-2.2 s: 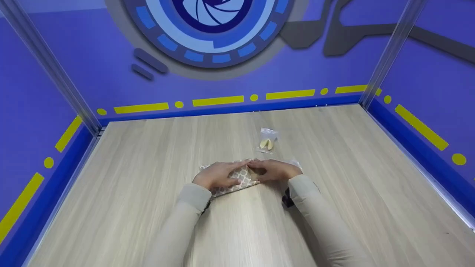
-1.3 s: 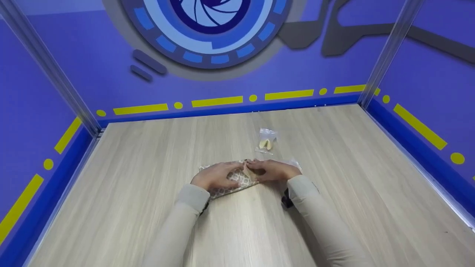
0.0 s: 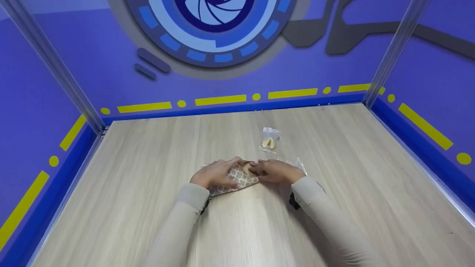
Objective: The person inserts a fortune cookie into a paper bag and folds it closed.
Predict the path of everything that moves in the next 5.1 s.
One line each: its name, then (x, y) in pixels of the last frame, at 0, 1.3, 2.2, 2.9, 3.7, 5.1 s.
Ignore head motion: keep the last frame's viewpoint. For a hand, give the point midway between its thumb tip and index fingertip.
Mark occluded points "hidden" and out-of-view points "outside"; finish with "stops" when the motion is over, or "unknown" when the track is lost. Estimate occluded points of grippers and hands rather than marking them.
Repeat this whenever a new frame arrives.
wrapped fortune cookie: hidden (288, 169) (289, 169) (288, 164) (287, 159) (269, 158)
right hand: (256, 177) (292, 155) (299, 164) (298, 158) (297, 150) (281, 153)

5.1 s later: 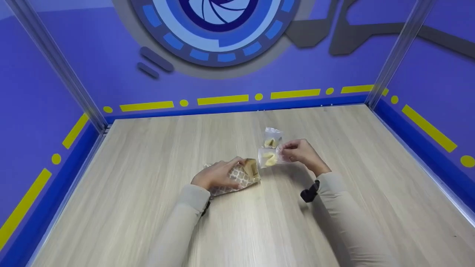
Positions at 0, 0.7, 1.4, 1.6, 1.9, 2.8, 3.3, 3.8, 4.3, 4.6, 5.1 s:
wrapped fortune cookie: (271, 158) (262, 166) (256, 170) (254, 170) (253, 171) (251, 170) (250, 169) hidden hidden hidden hidden
right hand: (284, 154) (275, 161) (267, 163) (265, 164) (263, 165) (256, 168) (256, 169) (252, 170) (251, 171) (252, 164) (252, 157)

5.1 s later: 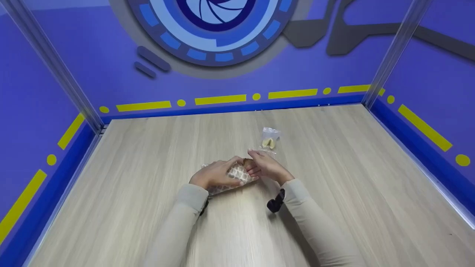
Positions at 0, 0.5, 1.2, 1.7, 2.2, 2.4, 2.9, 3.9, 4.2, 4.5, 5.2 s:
right hand: (250, 157) (245, 158) (252, 158) (263, 152) (271, 148) (274, 148) (280, 149) (277, 152) stops

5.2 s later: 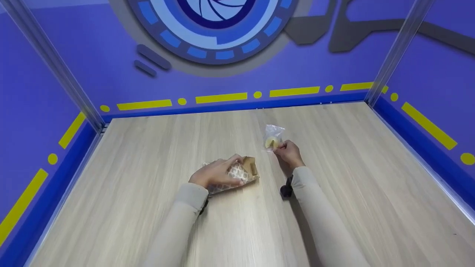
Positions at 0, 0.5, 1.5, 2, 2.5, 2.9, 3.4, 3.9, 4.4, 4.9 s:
wrapped fortune cookie: (273, 140) (276, 139) (278, 145) (274, 145) (270, 149) (267, 155) (263, 160) (259, 161) (254, 163) (249, 165)
right hand: (280, 152) (284, 151) (291, 146) (287, 146) (282, 147) (279, 152) (274, 156) (271, 158) (265, 159) (260, 161)

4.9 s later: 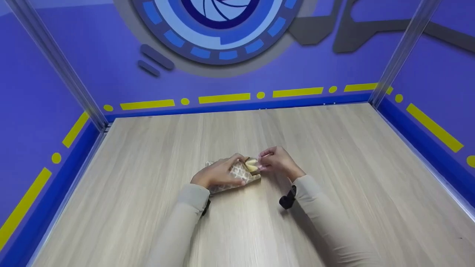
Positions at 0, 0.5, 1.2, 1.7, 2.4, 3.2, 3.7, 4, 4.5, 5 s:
left hand: (248, 174) (248, 174) (248, 173) (248, 173) (248, 173) (251, 173) (251, 170) (247, 165) (240, 162) (237, 162)
right hand: (263, 162) (259, 163) (252, 165) (248, 167) (259, 148) (252, 147) (254, 152) (256, 152) (264, 154) (268, 156)

